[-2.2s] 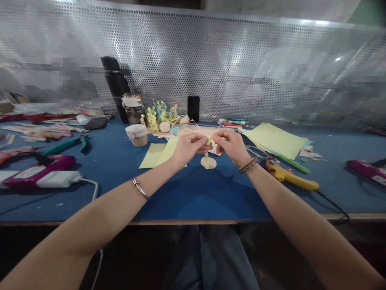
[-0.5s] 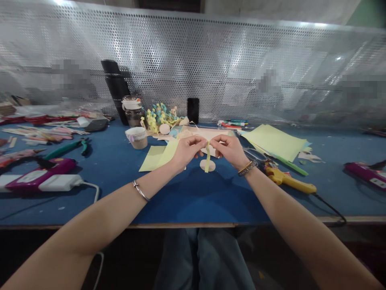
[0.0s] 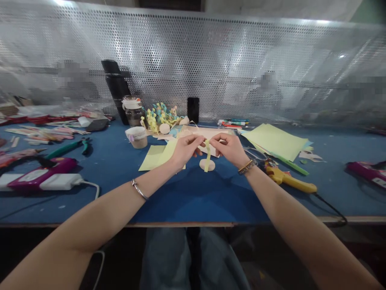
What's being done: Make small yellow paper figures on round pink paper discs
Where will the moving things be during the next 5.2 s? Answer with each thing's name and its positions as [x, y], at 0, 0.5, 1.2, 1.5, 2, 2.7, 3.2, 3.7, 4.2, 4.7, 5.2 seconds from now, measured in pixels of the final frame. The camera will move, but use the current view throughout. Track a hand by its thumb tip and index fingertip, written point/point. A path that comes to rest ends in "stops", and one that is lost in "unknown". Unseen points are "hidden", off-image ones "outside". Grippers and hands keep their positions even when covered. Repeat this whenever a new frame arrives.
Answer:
left hand: [205, 137]/[206, 143] [205, 137]/[206, 144] [207, 141]/[205, 145] stops

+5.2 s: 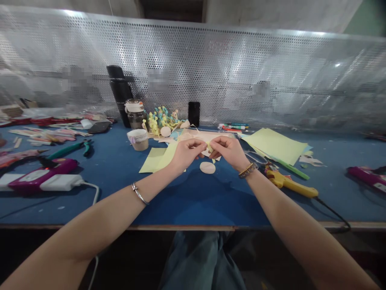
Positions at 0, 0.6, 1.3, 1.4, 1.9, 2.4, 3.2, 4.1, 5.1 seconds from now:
yellow paper strip: [210, 151] [210, 151] [209, 148] [209, 148] [210, 148] [210, 148] [209, 149] [212, 160] [198, 138]

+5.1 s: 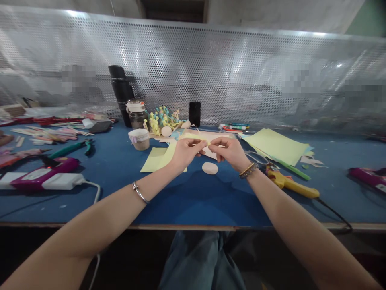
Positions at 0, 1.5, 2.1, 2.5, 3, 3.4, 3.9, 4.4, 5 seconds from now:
yellow paper strip: [199, 138] [199, 130] [211, 149] [209, 149] [210, 146] stops

